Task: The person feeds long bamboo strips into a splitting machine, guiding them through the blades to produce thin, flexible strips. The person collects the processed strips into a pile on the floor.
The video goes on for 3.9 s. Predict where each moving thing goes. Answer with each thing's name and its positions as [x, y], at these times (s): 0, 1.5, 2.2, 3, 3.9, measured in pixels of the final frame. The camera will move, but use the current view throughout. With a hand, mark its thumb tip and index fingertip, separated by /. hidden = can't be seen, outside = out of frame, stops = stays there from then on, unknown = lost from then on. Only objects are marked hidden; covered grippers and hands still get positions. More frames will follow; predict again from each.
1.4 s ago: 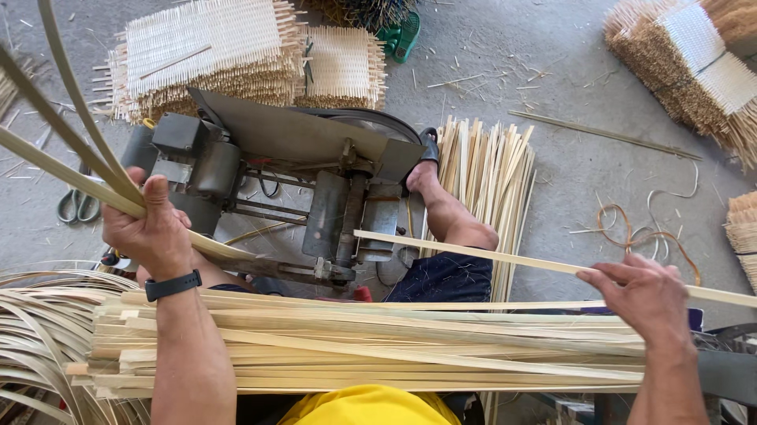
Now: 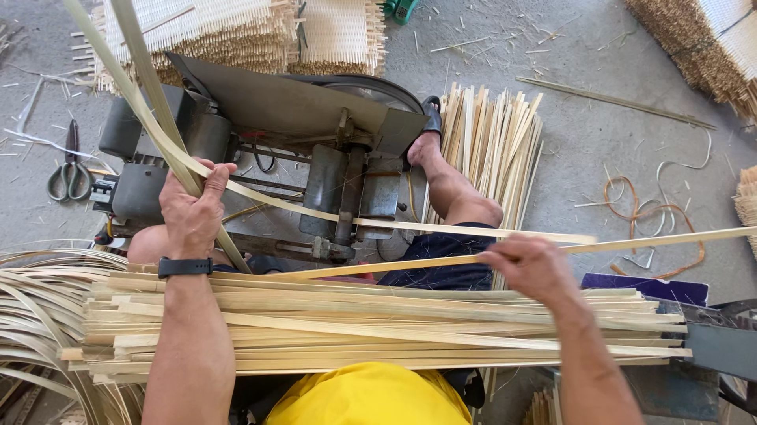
bunch of thin split bamboo strips: [177, 165] [147, 181] [156, 164] [109, 163] [136, 167]
long bamboo strip: [515, 255] [503, 244] [240, 189] hidden hidden
long bamboo strip: hidden hidden [515, 270] [563, 256] [378, 230]
left hand: [223, 166]/[211, 165] [211, 180]/[172, 161] [213, 160]/[186, 156] [143, 147]/[131, 146] [198, 167]/[163, 149]
right hand: [483, 262]/[490, 259] [433, 298]/[435, 274] [496, 270]/[501, 273] [530, 256]/[540, 256] [420, 292]/[418, 289]

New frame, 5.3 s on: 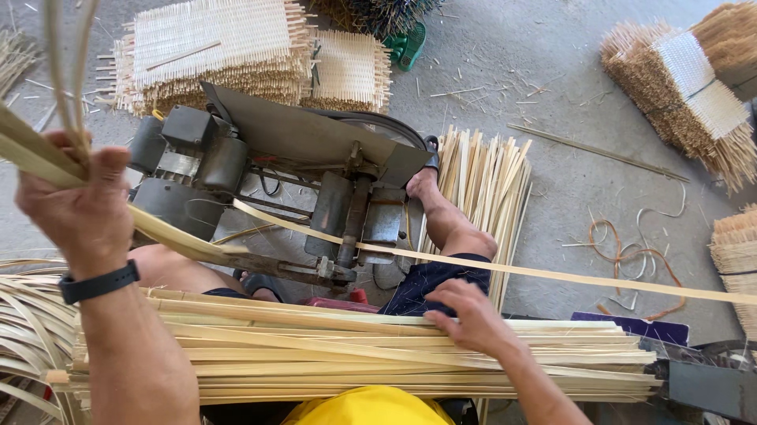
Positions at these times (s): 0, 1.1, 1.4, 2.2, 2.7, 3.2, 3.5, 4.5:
bunch of thin split bamboo strips: [73, 171] [134, 169] [130, 166] [151, 172] [185, 169] [172, 167] [152, 160] [161, 164]
long bamboo strip: [497, 267] [171, 167] [153, 153] hidden hidden hidden hidden hidden
long bamboo strip: hidden [595, 289] [574, 281] [434, 255] [238, 192] [303, 84] [308, 27] hidden
long bamboo strip: hidden hidden hidden hidden [468, 318] [595, 287] [569, 283] [356, 243]
left hand: [122, 159]/[91, 152] [183, 156]/[176, 157] [177, 151]/[165, 151] [219, 191]/[191, 161] [236, 179]/[216, 164] [215, 165]/[196, 155] [195, 156]/[176, 150] [217, 167]/[193, 160]
right hand: [429, 317]/[430, 301] [615, 301]/[636, 299] [574, 292]/[587, 289] [411, 341]/[412, 321] [426, 320]/[430, 322] [594, 291]/[610, 287] [549, 292]/[561, 285] [422, 332]/[420, 316]

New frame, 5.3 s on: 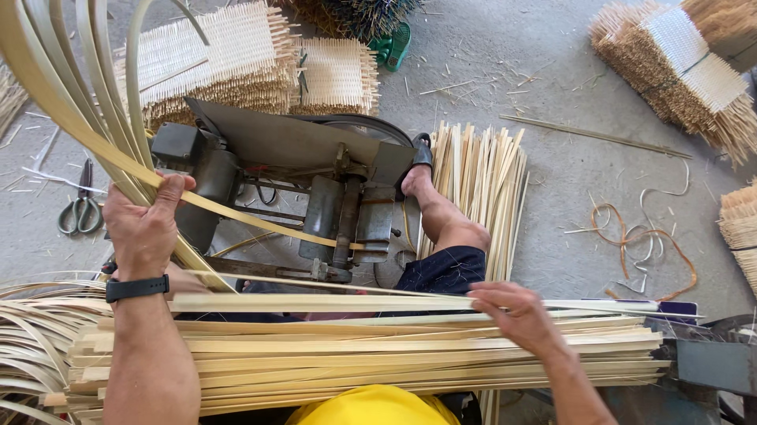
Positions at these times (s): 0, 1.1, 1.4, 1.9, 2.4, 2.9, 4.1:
bunch of thin split bamboo strips: [136, 183] [129, 195] [131, 193] [192, 192] [211, 186] [218, 185] [179, 197]
long bamboo strip: [473, 299] [537, 266] [496, 254] [286, 237] [339, 183] [366, 177] [286, 120]
long bamboo strip: hidden hidden hidden [497, 288] [596, 278] [562, 268] [248, 227]
left hand: [178, 175]/[168, 177] [188, 191]/[153, 183] [195, 204]/[149, 170] [250, 217]/[209, 178] [257, 211]/[226, 175] [253, 195]/[232, 176] [240, 211]/[209, 183]
right hand: [473, 304]/[468, 299] [516, 276]/[524, 261] [446, 304]/[447, 289] [478, 290]/[481, 288] [591, 280]/[614, 281] [553, 272]/[571, 276] [434, 310]/[434, 309]

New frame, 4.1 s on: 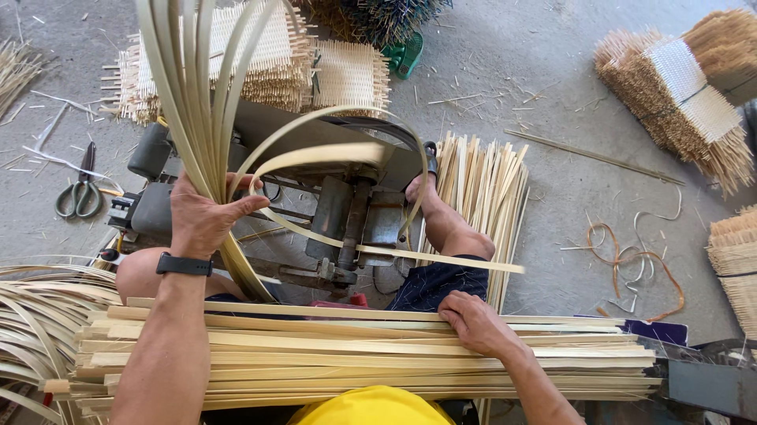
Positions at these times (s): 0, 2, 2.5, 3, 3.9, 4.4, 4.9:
bunch of thin split bamboo strips: [211, 179] outside [12, 375] hidden hidden hidden hidden
long bamboo strip: hidden hidden hidden [410, 266] [554, 288] [487, 271] [290, 227]
long bamboo strip: hidden hidden hidden hidden hidden [433, 310] [497, 298]
left hand: [266, 198]/[239, 168] outside [97, 363]/[47, 386] [74, 352]/outside [233, 389]/[268, 299] [277, 241]/[214, 223] [262, 199]/[263, 189]

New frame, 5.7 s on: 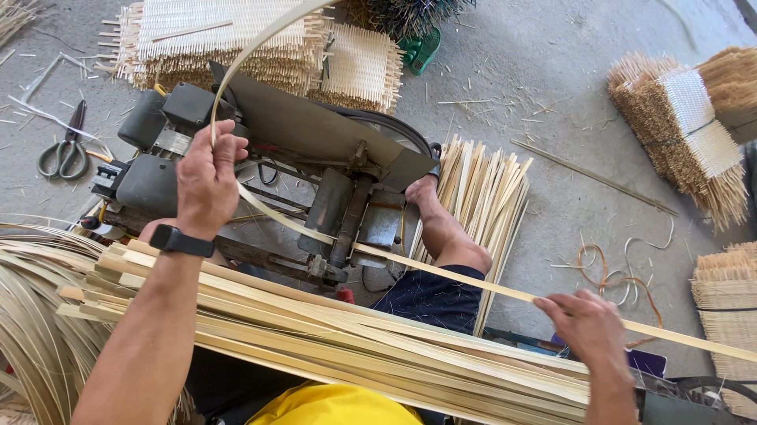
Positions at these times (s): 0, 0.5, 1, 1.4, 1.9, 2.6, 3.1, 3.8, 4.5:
second bunch of thin split bamboo strips: hidden hidden hidden [221, 154] [218, 142] [163, 141] [219, 163] [212, 134] [127, 123]
long bamboo strip: [225, 83] [162, 115] [195, 143] hidden hidden hidden hidden hidden hidden
long bamboo strip: [562, 307] [514, 289] [346, 246] [231, 124] [323, 28] hidden hidden hidden hidden
long bamboo strip: hidden hidden [435, 321] [572, 319] [587, 317] [502, 284] [342, 248] [337, 46] hidden
long bamboo strip: hidden hidden hidden hidden hidden hidden hidden [590, 330] [522, 298]
left hand: [229, 135]/[233, 124] [187, 130]/[178, 144] [244, 179]/[221, 162] [241, 167]/[230, 162] [234, 155]/[231, 150] [206, 162]/[182, 149] [258, 187]/[238, 172] [225, 147]/[230, 154] [173, 121]/[161, 118]
right hand: [538, 307]/[547, 303] [412, 329]/[413, 319] [430, 325]/[427, 319] [566, 325]/[576, 316] [585, 324]/[603, 323] [409, 335]/[410, 318] [414, 343]/[418, 331] [600, 334]/[609, 327] [444, 322]/[446, 310]

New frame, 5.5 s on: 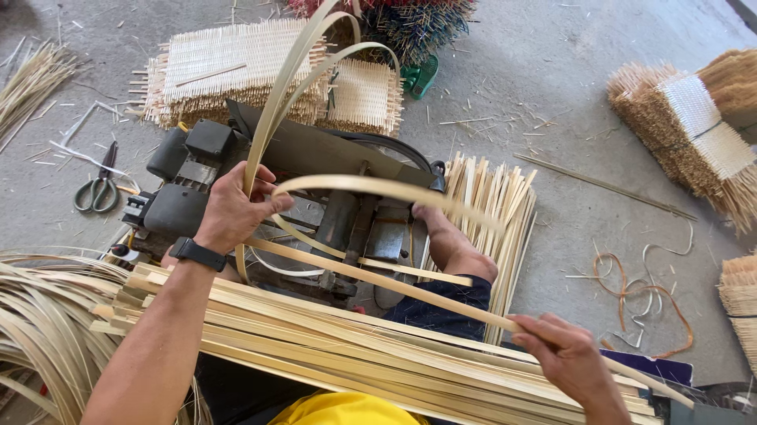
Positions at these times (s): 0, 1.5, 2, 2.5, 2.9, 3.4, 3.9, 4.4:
second bunch of thin split bamboo strips: [251, 175] [40, 183] outside outside outside outside outside outside
long bamboo strip: [497, 320] [540, 302] [459, 280] [302, 236] [212, 68] [148, 22] [121, 132] outside
left hand: [291, 201]/[274, 181] [45, 59]/[56, 91] unknown
right hand: [514, 336]/[510, 317] [514, 306]/[518, 292] [376, 223]/[366, 212] [317, 279]/[311, 289] [232, 301]/[235, 309] [257, 229]/[270, 200] [270, 252]/[269, 237] [128, 326]/[106, 327]

